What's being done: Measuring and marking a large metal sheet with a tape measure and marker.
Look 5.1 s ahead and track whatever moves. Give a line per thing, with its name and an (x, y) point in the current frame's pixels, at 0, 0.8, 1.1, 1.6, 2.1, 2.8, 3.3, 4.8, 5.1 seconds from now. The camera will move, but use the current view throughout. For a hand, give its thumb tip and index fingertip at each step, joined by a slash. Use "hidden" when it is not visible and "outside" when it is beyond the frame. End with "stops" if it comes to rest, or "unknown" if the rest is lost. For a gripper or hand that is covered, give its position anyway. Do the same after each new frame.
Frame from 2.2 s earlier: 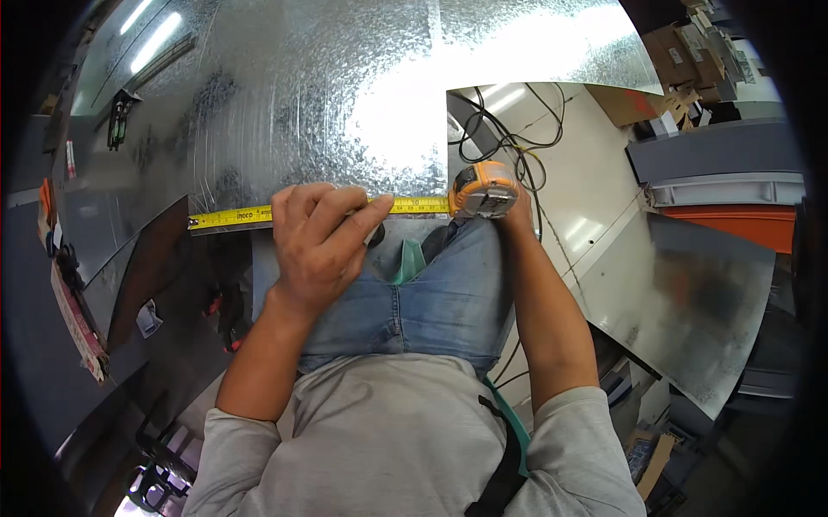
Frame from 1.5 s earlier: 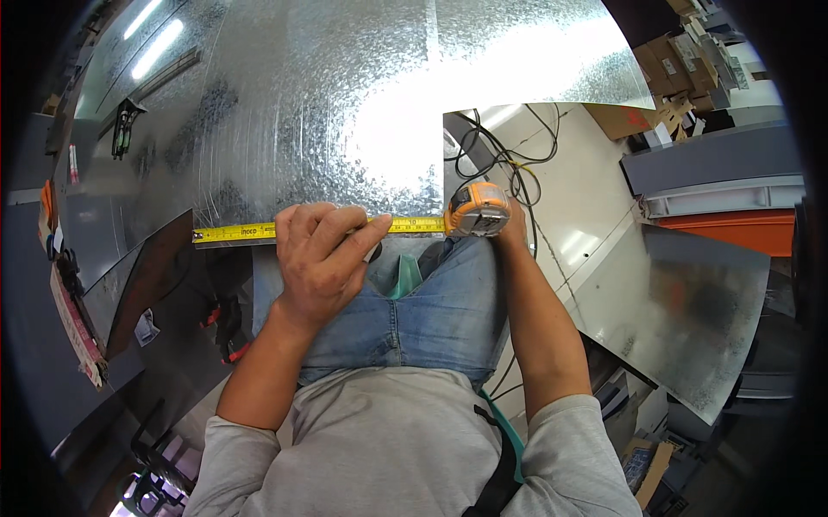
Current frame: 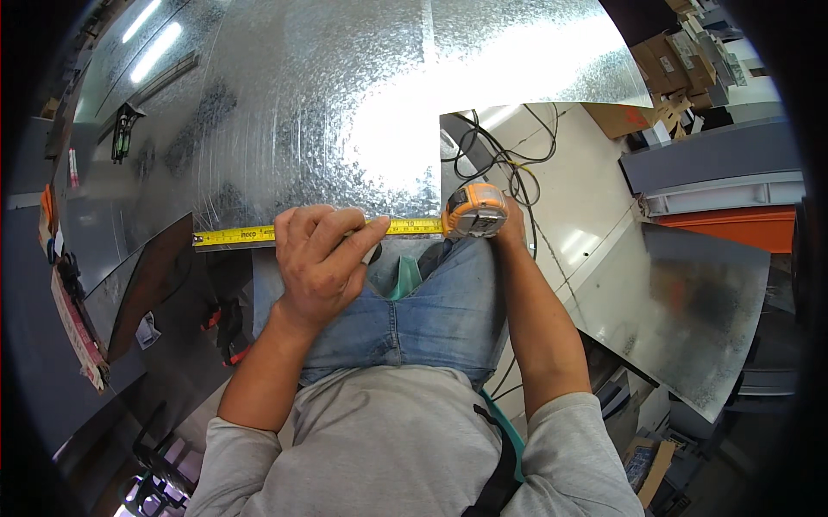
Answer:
orange tape measure: (475, 211) (476, 211) (475, 211) (476, 211) (477, 211) (468, 211) (442, 296) (99, 216) (99, 216)
combination square: (127, 112) (127, 112) (127, 112) (127, 112) (127, 112) (127, 112) (127, 112) (126, 116) (106, 110)
long metal scriber: hidden hidden hidden hidden hidden (533, 241) (484, 333) (491, 313) (496, 333)
left hand: (361, 246)/(384, 222) (358, 248)/(384, 221) (358, 248)/(384, 221) (358, 248)/(385, 221) (359, 246)/(384, 220) (358, 250)/(380, 224) (366, 371)/(351, 328) (139, 116)/(133, 91) (107, 134)/(111, 100)
right hand: (475, 200)/(485, 203) (475, 200)/(485, 202) (474, 200)/(484, 203) (475, 199)/(485, 202) (475, 199)/(486, 203) (486, 222)/(494, 186) (413, 328)/(445, 279) (446, 288)/(468, 253) (464, 286)/(458, 272)

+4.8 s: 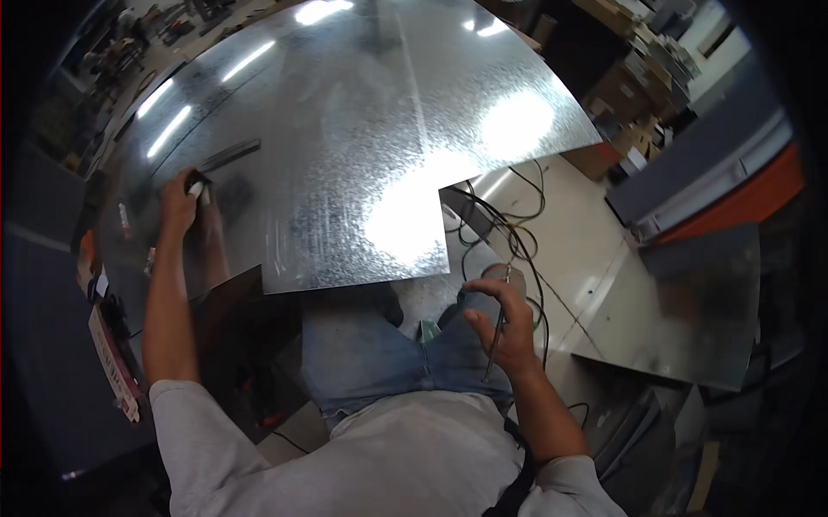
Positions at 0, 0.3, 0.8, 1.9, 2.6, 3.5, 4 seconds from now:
combination square: (197, 180) (185, 168) (371, 276) (427, 299) stops
long metal scriber: (498, 326) (506, 345) (475, 348) (482, 313) (481, 309) (486, 258) (499, 299)
left hand: (196, 184)/(190, 161) (171, 192)/(177, 163) (321, 296)/(340, 272) (397, 313)/(434, 247) stops
right hand: (462, 311)/(475, 285) (476, 310)/(471, 305) (440, 330)/(413, 340) (456, 283)/(458, 271) (453, 281)/(456, 274) (458, 242)/(461, 238) (462, 288)/(471, 293)

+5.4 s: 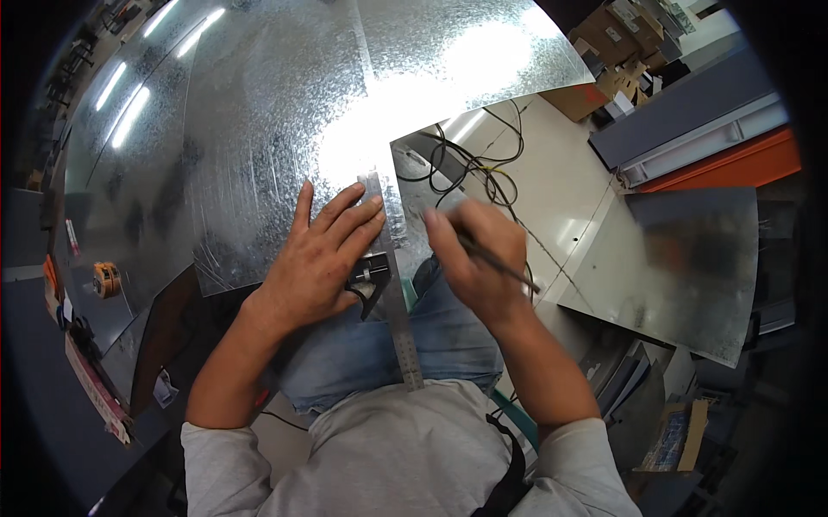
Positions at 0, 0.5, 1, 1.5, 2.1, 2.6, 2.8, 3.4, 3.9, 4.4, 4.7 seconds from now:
combination square: (383, 275) (384, 273) (382, 279) (135, 189) (117, 185) stops
long metal scriber: (481, 252) (442, 213) (542, 320) (452, 313) (414, 347) (391, 343) (384, 370) (356, 365) (451, 329) (460, 323) (442, 331)
white marker with red end: (72, 237) (72, 237) (72, 237) (72, 237) (82, 228) (87, 224) (71, 243) (275, 341) (427, 338) (423, 332) (397, 353)
left hand: (354, 293)/(382, 216) (353, 292)/(384, 216) (347, 284)/(380, 220) (136, 210)/(130, 171) (84, 227)/(75, 219) (94, 249)/(86, 250) (85, 256)/(82, 259) (208, 376)/(199, 351) (437, 379)/(428, 368) (437, 360)/(425, 363) (410, 363)/(382, 329)
right hand: (422, 224)/(444, 239) (401, 185)/(422, 201) (486, 292)/(498, 301) (429, 304)/(426, 285) (392, 347)/(395, 336) (373, 357)/(375, 342) (367, 383)/(371, 367) (323, 385)/(305, 346) (413, 345)/(423, 342) (425, 322)/(427, 323) (410, 363)/(416, 336)

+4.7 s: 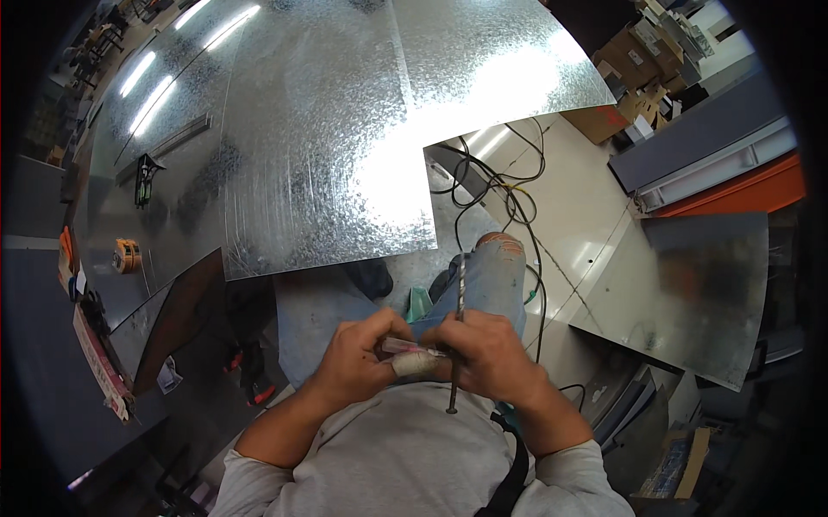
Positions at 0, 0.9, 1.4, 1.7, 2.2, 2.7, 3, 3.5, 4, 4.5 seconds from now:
long metal scriber: (458, 333) (481, 352) (570, 252) (496, 270) (471, 259) (466, 258) (468, 259) (469, 261) (531, 292) (397, 341)
white marker with red end: (414, 349) (481, 384) (532, 277) (481, 274) (458, 261) (448, 262) (447, 263) (446, 266) (515, 296) (336, 361)
left hand: (424, 362)/(399, 328) (464, 426)/(462, 411) (413, 312)/(383, 320) (417, 313)/(395, 318) (417, 308)/(395, 314) (418, 307)/(394, 314) (418, 307)/(394, 314) (418, 306)/(395, 314) (419, 307)/(399, 309) (429, 310)/(422, 304)
right hand: (424, 363)/(432, 336) (439, 381)/(467, 381) (520, 274)/(525, 252) (452, 266)/(457, 249) (435, 255)/(440, 243) (434, 253)/(438, 244) (435, 254)/(438, 245) (435, 257)/(440, 244) (494, 286)/(506, 272) (358, 347)/(359, 330)

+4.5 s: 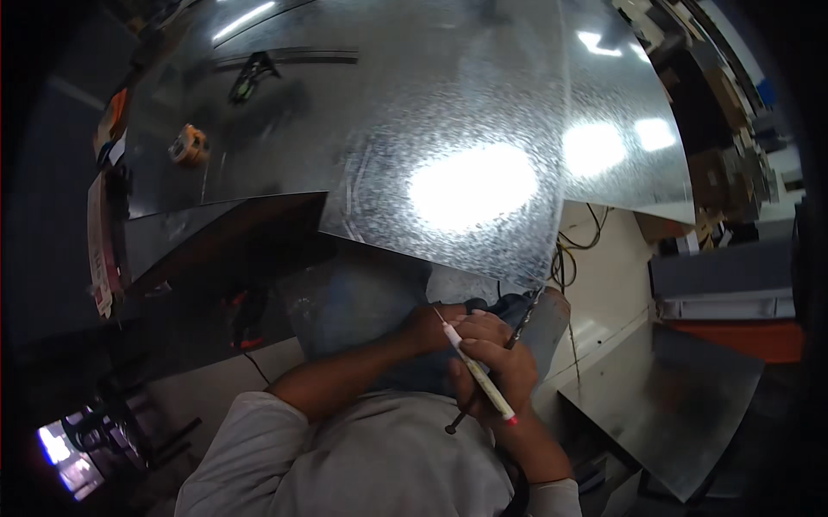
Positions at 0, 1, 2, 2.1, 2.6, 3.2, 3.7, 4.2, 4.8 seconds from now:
long metal scriber: (495, 362) (385, 279) (385, 279) (386, 279) (387, 277) (389, 271) hidden hidden (389, 265)
white marker with red end: (477, 370) (360, 284) (364, 277) (365, 277) (365, 277) (362, 272) hidden hidden (358, 273)
right hand: (449, 355)/(464, 340) (374, 284)/(374, 266) (374, 279)/(372, 259) (374, 278)/(372, 258) (373, 279)/(372, 259) (367, 278)/(369, 251) unknown

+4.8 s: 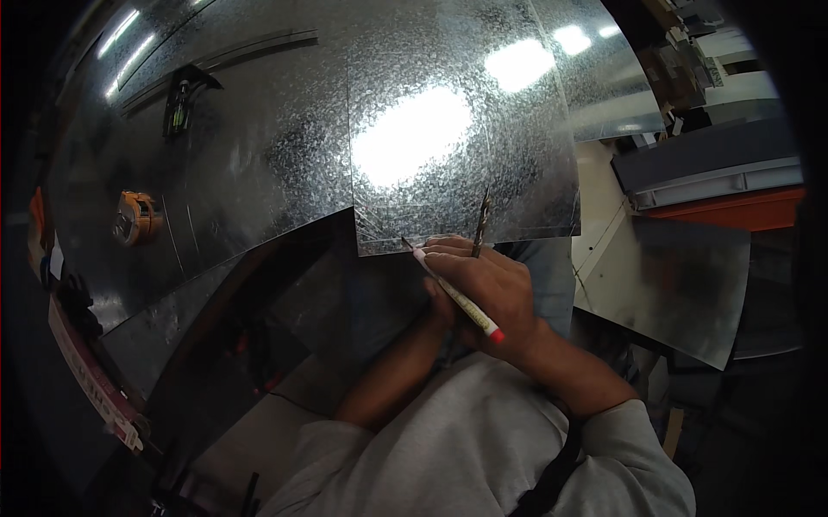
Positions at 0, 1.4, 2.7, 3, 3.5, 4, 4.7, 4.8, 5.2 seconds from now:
long metal scriber: (474, 269) (571, 304) (398, 260) (139, 214) (148, 145) hidden hidden hidden hidden
white marker with red end: (455, 293) (557, 298) (149, 287) (102, 234) (92, 254) stops
galvanized metal sheet panel: (454, 90) (454, 90) (454, 90) (454, 90) (454, 90) (462, 63) (657, 207) (662, 196) (702, 59)
left hand: (488, 274)/(481, 272) (486, 267)/(495, 280) (151, 320)/(168, 308) (100, 253)/(101, 261) (180, 206)/(133, 192) (511, 305)/(499, 308) (658, 158)/(657, 132) (657, 153)/(656, 128) unknown
right hand: (428, 282)/(431, 256) (544, 297)/(544, 297) (369, 293)/(377, 256) (155, 214)/(136, 198) (523, 285)/(529, 293) (537, 183)/(512, 177) (688, 323)/(682, 306) (694, 316)/(693, 294) (651, 330)/(646, 293)

